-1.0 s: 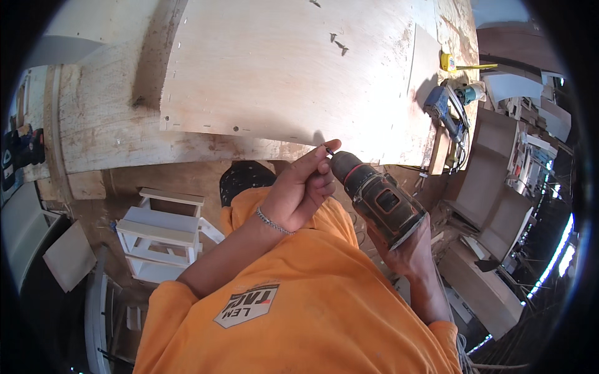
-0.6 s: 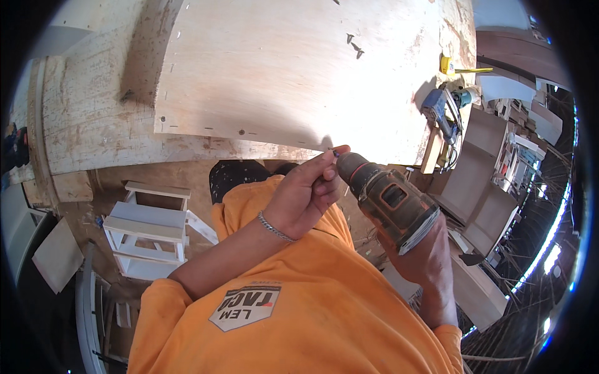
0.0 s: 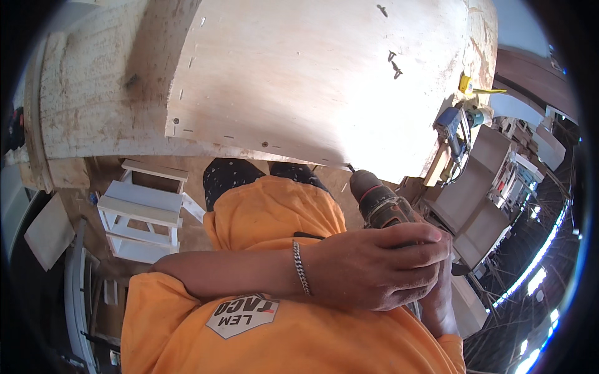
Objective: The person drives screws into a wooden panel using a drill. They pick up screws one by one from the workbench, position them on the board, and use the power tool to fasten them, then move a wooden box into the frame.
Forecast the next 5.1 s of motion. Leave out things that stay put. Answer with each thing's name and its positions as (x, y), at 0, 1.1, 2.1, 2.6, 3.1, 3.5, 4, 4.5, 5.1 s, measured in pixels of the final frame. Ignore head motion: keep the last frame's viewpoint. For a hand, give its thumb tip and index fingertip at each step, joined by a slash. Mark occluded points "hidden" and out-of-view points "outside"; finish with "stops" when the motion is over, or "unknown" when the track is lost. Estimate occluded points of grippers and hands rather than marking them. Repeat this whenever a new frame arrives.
orange and black cordless drill: (384, 208) (381, 229) (411, 236) (424, 223) (422, 223) (411, 220) (392, 217) (401, 247) (439, 199)
small dark screw: (391, 55) hidden (387, 179) (389, 178) (394, 180) stops
small dark screw: (395, 66) (395, 66) (395, 66) (395, 66) (395, 66) (395, 66) (405, 146) (404, 212) (421, 141)
left hand: (414, 287)/(430, 277) (374, 88)/(361, 82) (394, 187)/(396, 184) (392, 182)/(399, 187) (387, 211)/(389, 220) (384, 104)/(380, 90) (397, 79)/(383, 68) (407, 201)/(401, 191) (422, 143)/(424, 147)
right hand: (391, 238)/(395, 217) (370, 250)/(376, 232) (394, 254)/(403, 237) (417, 250)/(425, 230) (413, 244)/(421, 221) (408, 240)/(415, 222) (385, 238)/(392, 216) (390, 263)/(400, 241) (426, 219)/(430, 206)

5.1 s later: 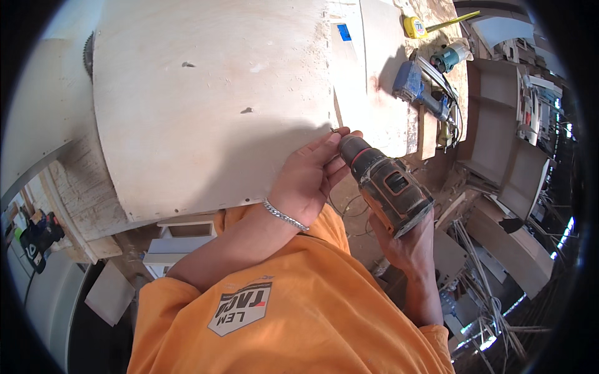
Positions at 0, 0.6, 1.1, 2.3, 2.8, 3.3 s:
orange and black cordless drill: (387, 185) (390, 176) (372, 173) (403, 185) (417, 109) (405, 75)
small dark screw: (246, 110) (246, 110) hidden (362, 142) (342, 56) (329, 52)
left hand: (333, 134)/(348, 133) (326, 158)/(326, 154) (244, 122)/(257, 108) (348, 139)/(357, 132) (346, 55)/(358, 59) (330, 58)/(351, 55)
right hand: (374, 216)/(378, 198) (382, 209)/(392, 184) (370, 194)/(379, 173) (394, 217)/(393, 186) (403, 141)/(403, 122) (406, 114)/(406, 82)

